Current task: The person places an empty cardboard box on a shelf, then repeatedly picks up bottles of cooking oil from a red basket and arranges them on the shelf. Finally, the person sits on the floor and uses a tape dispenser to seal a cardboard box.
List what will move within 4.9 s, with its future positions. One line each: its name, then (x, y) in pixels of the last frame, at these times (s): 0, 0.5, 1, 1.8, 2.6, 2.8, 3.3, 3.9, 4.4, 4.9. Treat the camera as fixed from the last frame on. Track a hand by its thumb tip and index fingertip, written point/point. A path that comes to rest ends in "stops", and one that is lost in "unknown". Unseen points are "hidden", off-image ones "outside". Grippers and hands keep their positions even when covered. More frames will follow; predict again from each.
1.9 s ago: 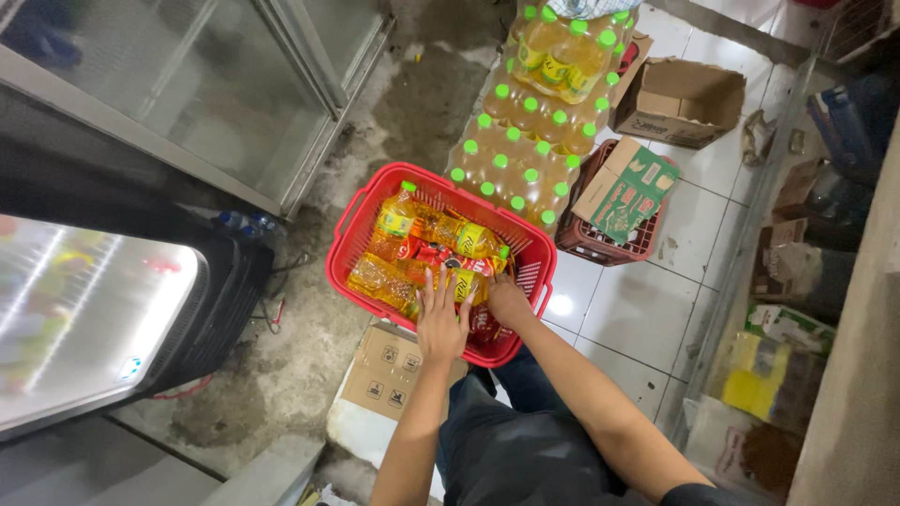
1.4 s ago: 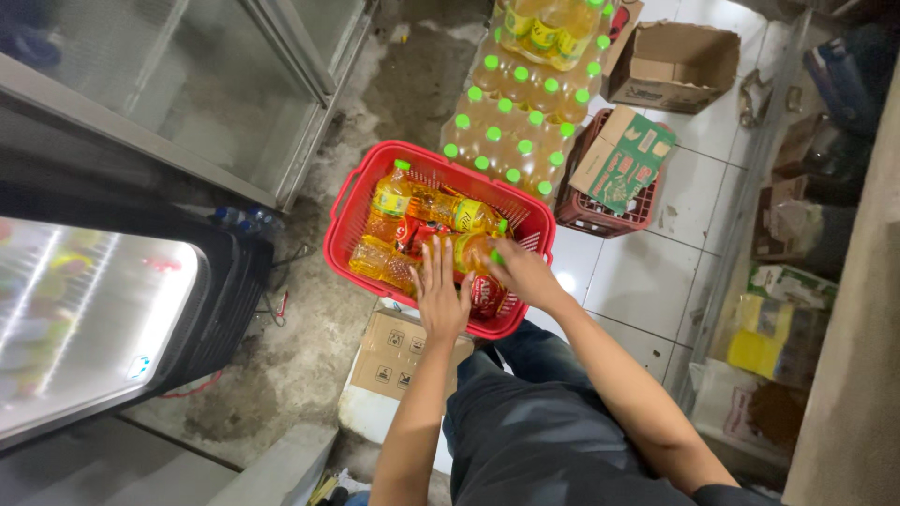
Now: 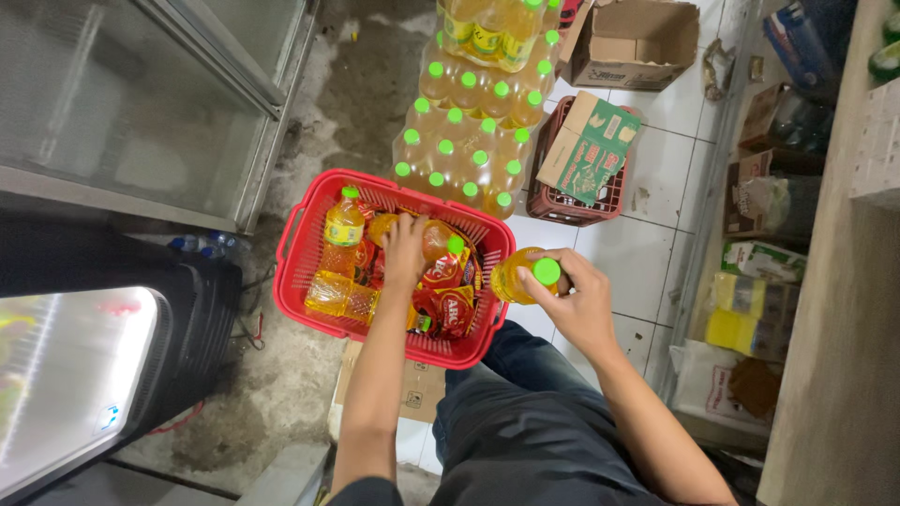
cooking oil bottle with green cap: (526, 277) (525, 277) (543, 308) (778, 486) outside outside outside outside outside outside
cooking oil bottle with green cap: (419, 238) (421, 300) (438, 392) outside outside outside outside outside outside outside
left hand: (415, 246)/(423, 212) (429, 298)/(403, 257) (464, 378)/(432, 332) outside/(689, 426) outside outside outside outside outside outside
right hand: (522, 274)/(532, 258) (516, 275)/(526, 240) (531, 307)/(573, 251) outside/(788, 391) outside outside outside outside outside outside

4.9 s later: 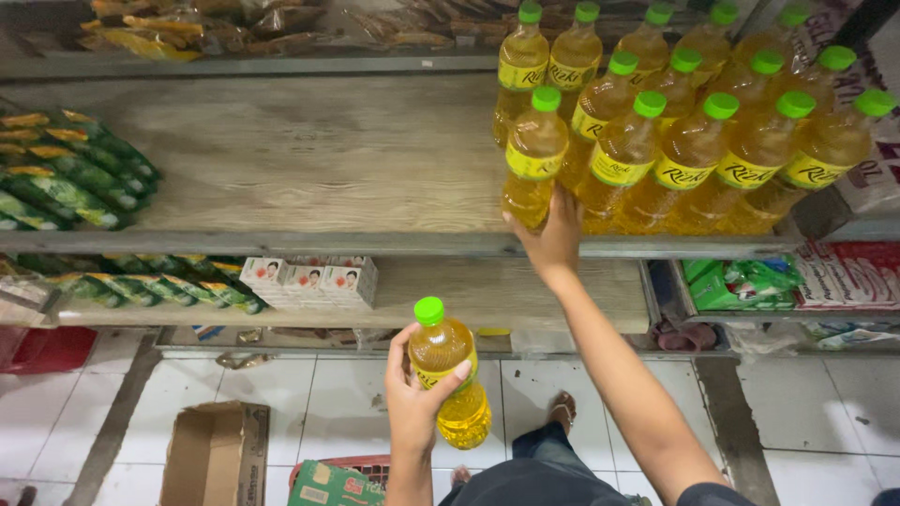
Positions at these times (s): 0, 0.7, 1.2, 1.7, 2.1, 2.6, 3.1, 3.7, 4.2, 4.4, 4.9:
cooking oil bottle with green cap: (534, 159) (548, 129) (555, 111) (555, 111) (555, 111) (555, 111) (555, 111) (555, 111) hidden hidden hidden
cooking oil bottle with green cap: (449, 372) (457, 372) (508, 249) (545, 168) (548, 165) (573, 164) stops
left hand: (465, 368)/(425, 327) (476, 371)/(434, 322) (546, 254)/(497, 198) (592, 178)/(532, 133) (584, 198)/(525, 150) (598, 208)/(553, 176) (580, 271)/(556, 219) (528, 429)/(496, 378) outside outside outside
right hand: (507, 213)/(549, 179) (520, 182)/(562, 167) (550, 290)/(552, 245) (572, 269)/(595, 235) (577, 257)/(596, 225) (577, 272)/(585, 246) (597, 280)/(627, 245) (520, 421)/(502, 372) outside outside outside

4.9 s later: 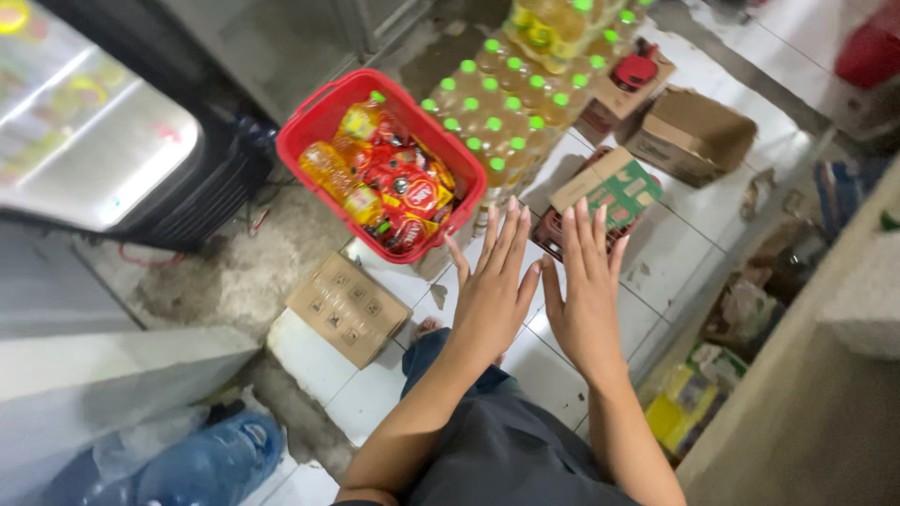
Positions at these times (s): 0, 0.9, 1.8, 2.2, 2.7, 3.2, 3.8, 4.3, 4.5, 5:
cooking oil bottle with green cap: (343, 187) (329, 205) (396, 208) (410, 195) (414, 198) (504, 186) (741, 265) outside outside outside
cooking oil bottle with green cap: (356, 134) (356, 134) (342, 158) (357, 155) (372, 179) (406, 136) (720, 145) outside outside hidden
left hand: (538, 266)/(522, 211) (323, 222)/(296, 189) (360, 173)/(328, 143) (375, 174)/(343, 144) (373, 185)/(371, 158) (417, 172)/(416, 146) (656, 228)/(688, 170) outside outside outside
right hand: (543, 263)/(569, 212) (347, 223)/(345, 183) (383, 203)/(391, 188) (388, 186)/(404, 169) (392, 203)/(417, 172) (495, 178)/(548, 150) (839, 291)/(824, 220) outside outside outside

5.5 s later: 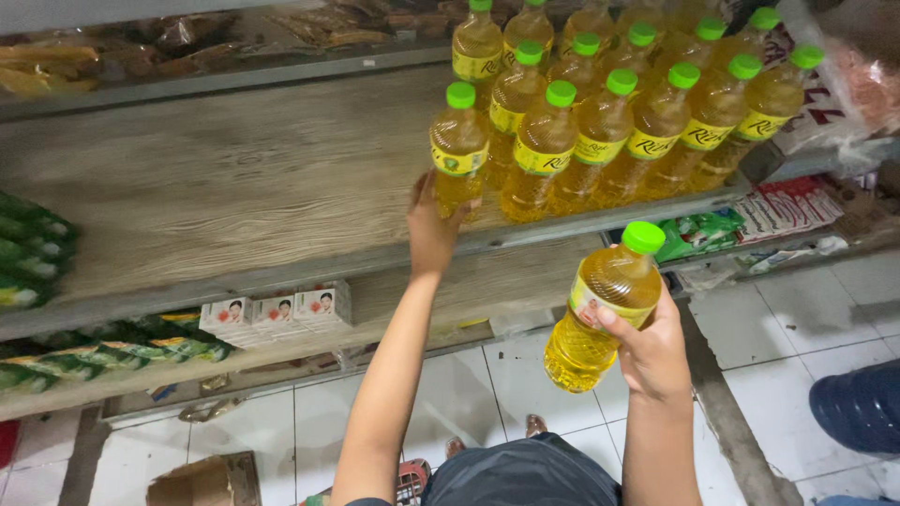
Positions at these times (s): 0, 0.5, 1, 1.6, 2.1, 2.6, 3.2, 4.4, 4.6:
cooking oil bottle with green cap: (603, 308) (635, 291) (691, 292) (642, 289) (530, 218) (463, 174) (495, 163) (501, 170) (501, 170)
cooking oil bottle with green cap: (458, 152) (465, 127) (502, 121) stops
left hand: (473, 201)/(437, 162) (471, 179)/(436, 155) (496, 171)/(466, 145) (487, 227)/(481, 191) (534, 274)/(481, 221) (491, 219)/(442, 186) (510, 204)/(466, 173) (520, 319)/(492, 279) (538, 355)/(501, 320)
right hand: (600, 312)/(618, 255) (629, 300)/(634, 243) (684, 303)/(690, 243) (628, 294)/(638, 238) (493, 234)/(531, 173) (541, 248)/(551, 203) (571, 252)/(569, 219) (542, 290)/(554, 237) (550, 355)/(549, 295)

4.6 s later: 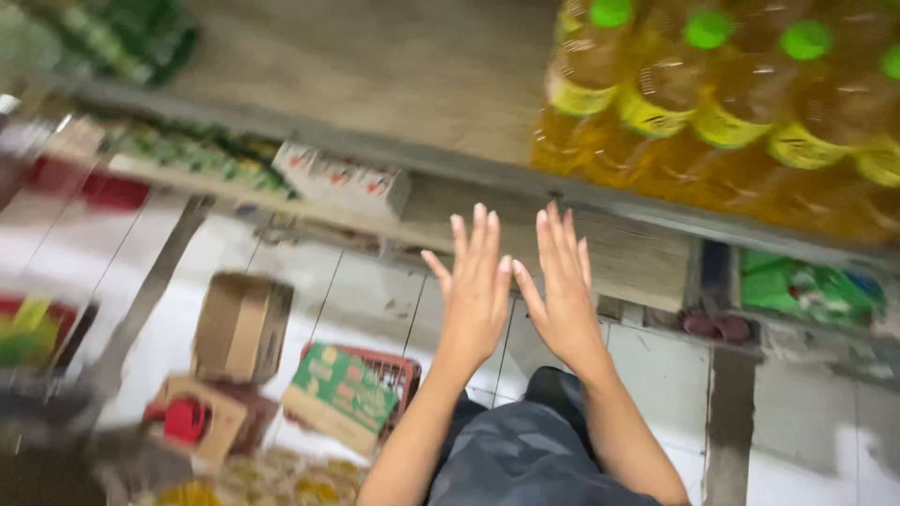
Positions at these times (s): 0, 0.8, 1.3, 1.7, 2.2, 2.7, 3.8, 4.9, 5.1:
left hand: (506, 265)/(490, 217) outside outside outside outside outside outside outside outside
right hand: (516, 270)/(544, 213) outside outside outside outside outside outside outside/(266, 498) outside/(243, 496)

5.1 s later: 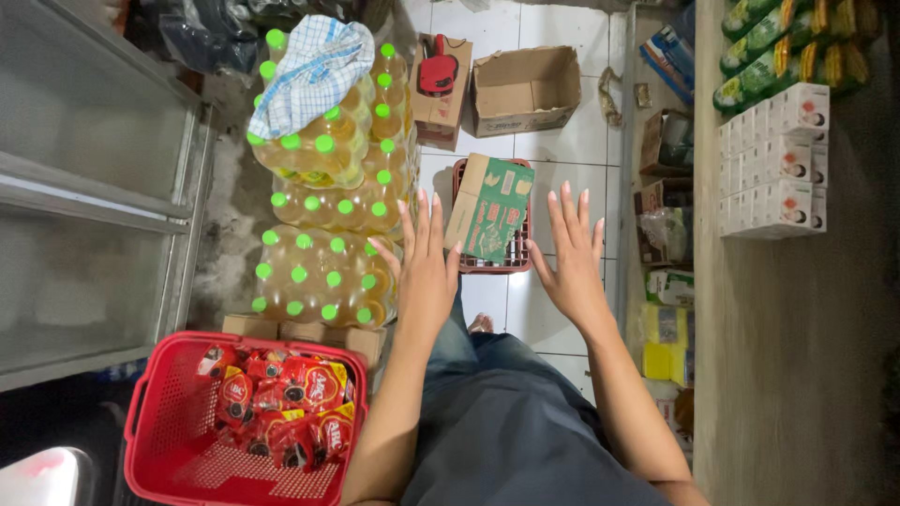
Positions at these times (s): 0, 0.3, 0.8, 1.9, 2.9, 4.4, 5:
empty open cardboard box: (526, 90) (526, 90) (526, 90) (526, 90) (526, 90) (525, 39) (498, 17)
left hand: (458, 246)/(432, 200) (455, 177)/(438, 125) (474, 77)/(469, 28) outside (505, 60)/(486, 29) (476, 95)/(459, 51) (450, 90)/(419, 48)
right hand: (528, 248)/(553, 196) (514, 190)/(541, 135) (514, 86)/(541, 33) outside (500, 62)/(518, 9) (500, 129)/(502, 93) (424, 146)/(431, 115)

